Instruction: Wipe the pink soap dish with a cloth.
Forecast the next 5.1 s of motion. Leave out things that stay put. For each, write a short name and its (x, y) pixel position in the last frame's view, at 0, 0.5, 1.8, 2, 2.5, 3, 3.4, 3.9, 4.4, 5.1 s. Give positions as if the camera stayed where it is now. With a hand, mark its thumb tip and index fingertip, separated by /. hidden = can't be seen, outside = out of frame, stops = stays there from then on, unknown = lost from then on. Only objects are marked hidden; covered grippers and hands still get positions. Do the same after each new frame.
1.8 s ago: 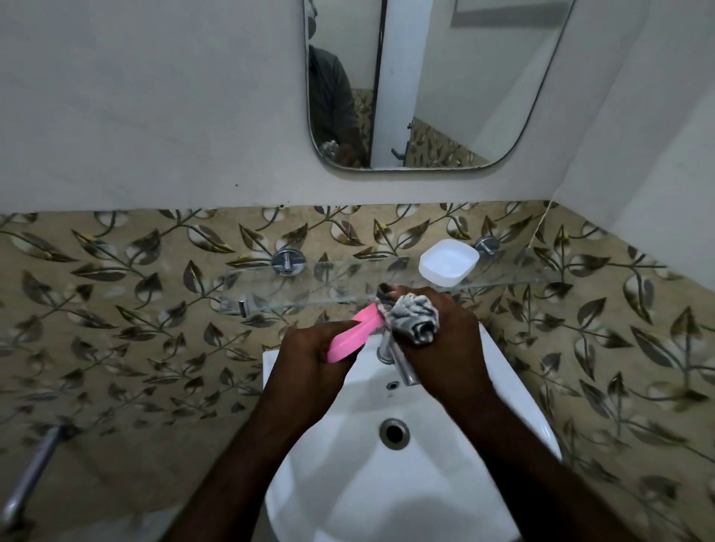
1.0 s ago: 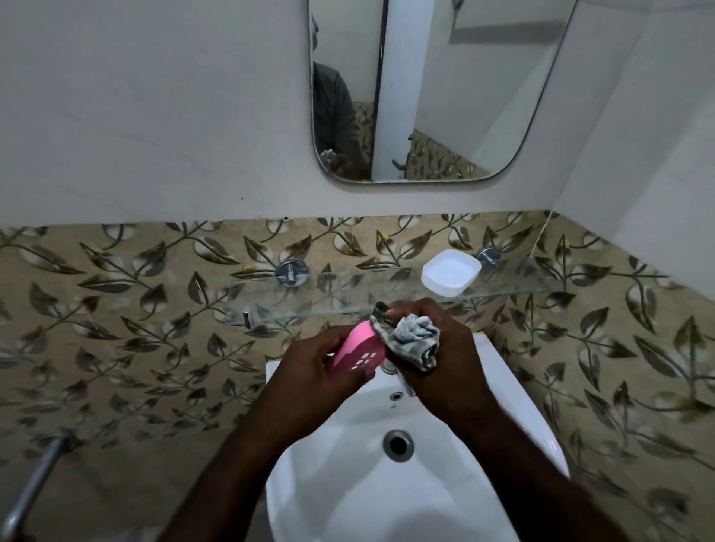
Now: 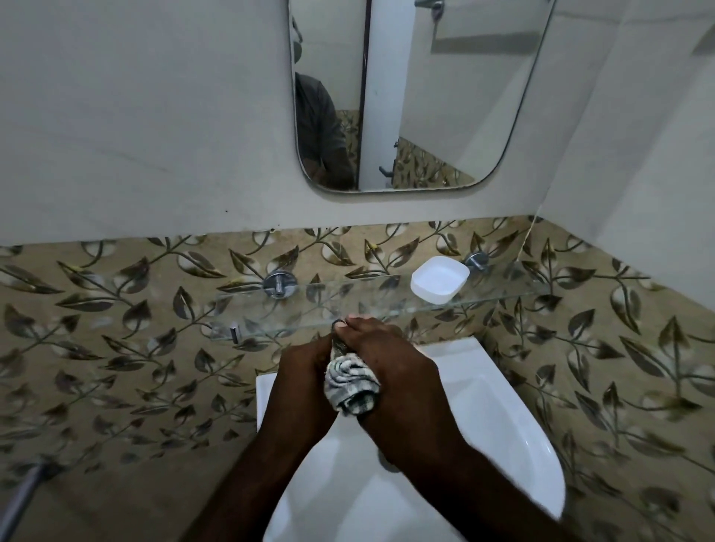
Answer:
pink soap dish: (335, 357) (328, 360) (329, 360) (315, 364) (348, 315) (320, 341) (315, 354) (337, 377) (334, 371) (328, 374)
checkered cloth: (350, 380) (365, 356) (367, 353) (343, 371) (321, 388) (389, 317) (389, 334) (379, 318) (402, 315) (357, 425)
left hand: (349, 367)/(356, 362) (346, 358)/(357, 363) (345, 361)/(348, 373) (336, 363)/(348, 382) (326, 364)/(336, 363) (327, 362)/(324, 355) (325, 374)/(313, 337) (322, 341)/(364, 356) (296, 337)/(355, 336) (303, 347)/(353, 357)
right hand: (349, 378)/(339, 328) (350, 355)/(344, 313) (361, 355)/(353, 316) (341, 363)/(330, 326) (318, 364)/(312, 325) (367, 327)/(362, 301) (363, 337)/(359, 325) (360, 331)/(350, 312) (377, 331)/(381, 308) (351, 416)/(336, 415)

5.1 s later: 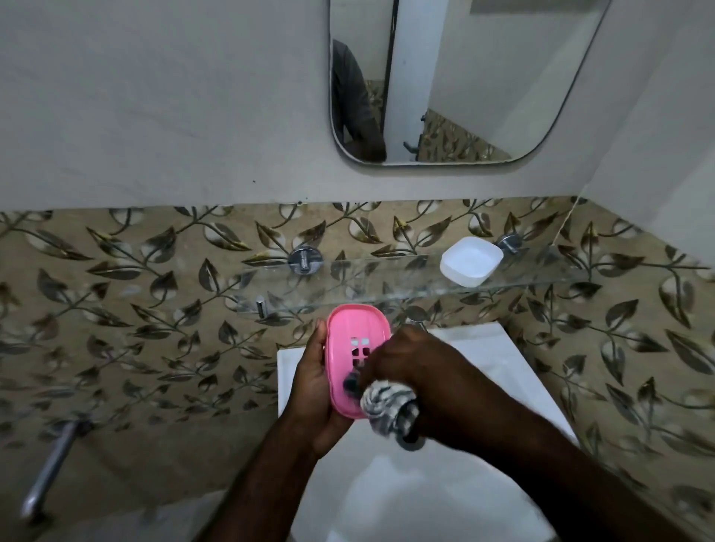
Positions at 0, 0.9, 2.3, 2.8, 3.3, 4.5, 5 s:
pink soap dish: (355, 353) (358, 354) (368, 358) (367, 360) (344, 333) (351, 349) (352, 348)
checkered cloth: (388, 407) (394, 433) (397, 325) (396, 327) (391, 381) (395, 337) (399, 346)
left hand: (331, 324)/(381, 338) (327, 312)/(379, 333) (349, 312)/(386, 318) (344, 315)/(380, 321) (316, 297)/(358, 305) (330, 309)/(363, 317) (334, 305)/(368, 314)
right hand: (382, 397)/(366, 395) (403, 416)/(369, 411) (389, 344)/(382, 310) (387, 345)/(383, 320) (384, 378)/(376, 371) (384, 364)/(381, 340) (397, 352)/(383, 331)

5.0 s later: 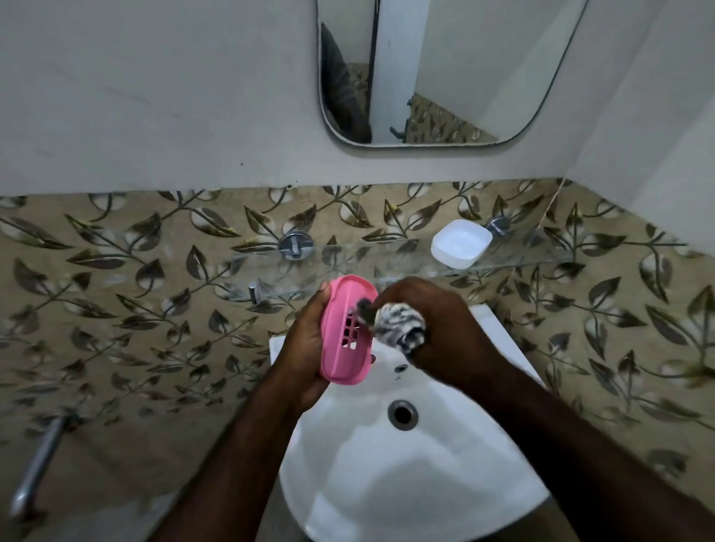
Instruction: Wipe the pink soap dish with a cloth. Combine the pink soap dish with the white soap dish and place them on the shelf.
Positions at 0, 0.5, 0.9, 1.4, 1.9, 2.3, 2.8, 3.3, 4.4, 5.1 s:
pink soap dish: (347, 331) (352, 303) (361, 314) (424, 283) (444, 256) (437, 253) (442, 254) (428, 256) (437, 252) (450, 259)
white soap dish lid: (461, 244) (461, 244) (461, 244) (461, 244) (461, 244) (461, 244) (461, 244) (454, 241) (457, 282) (460, 268)
checkered cloth: (395, 325) (371, 344) (412, 307) (472, 289) (501, 294) (554, 229) (528, 235) (544, 236) stops
left hand: (329, 288)/(362, 297) (343, 293)/(383, 303) (370, 273)/(356, 281) (406, 276)/(410, 276) (418, 247)/(428, 245) (415, 241)/(417, 242) (402, 240)/(424, 239) (390, 242)/(413, 241) (434, 261)/(444, 263) (441, 257)/(454, 254)
right hand: (394, 332)/(379, 311) (352, 351)/(346, 334) (384, 294)/(382, 281) (439, 270)/(437, 269) (495, 282)/(480, 285) (548, 215)/(541, 214) (527, 215)/(535, 208) (455, 264)/(464, 251) (451, 242)/(458, 235) (450, 237)/(473, 215)

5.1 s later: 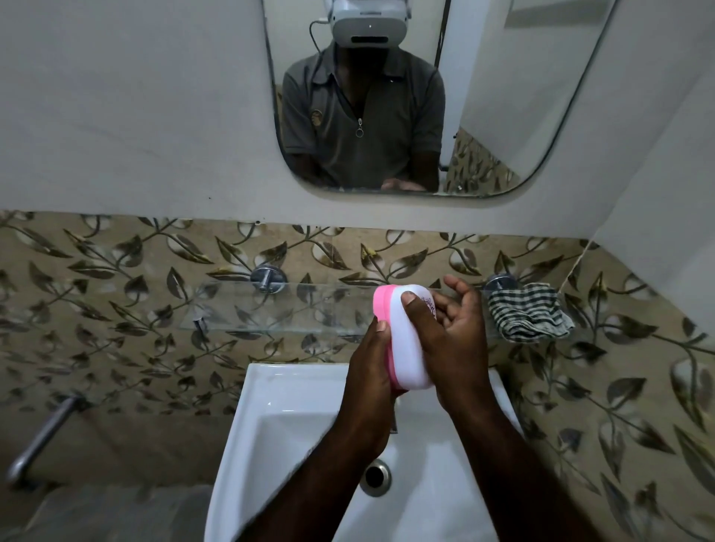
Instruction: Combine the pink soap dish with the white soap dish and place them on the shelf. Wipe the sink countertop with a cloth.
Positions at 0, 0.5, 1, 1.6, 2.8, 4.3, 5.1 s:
pink soap dish: (385, 327) (384, 329) (378, 299) (305, 354) (269, 326) stops
white soap dish lid: (411, 336) (409, 330) (401, 332) (312, 308) (286, 297) stops
checkered cloth: (528, 313) (528, 313) (528, 313) (528, 313) (528, 313) (509, 452) (489, 403)
left hand: (385, 321)/(410, 317) (385, 315)/(401, 305) (379, 319)/(402, 313) (288, 297)/(325, 299) (326, 324)/(320, 310) (508, 415)/(505, 414) (474, 398)/(465, 373)
right hand: (399, 300)/(440, 276) (397, 307)/(433, 266) (384, 312)/(408, 281) (306, 366)/(327, 279) (353, 300)/(368, 273) (522, 414)/(506, 419) (508, 397)/(505, 381)

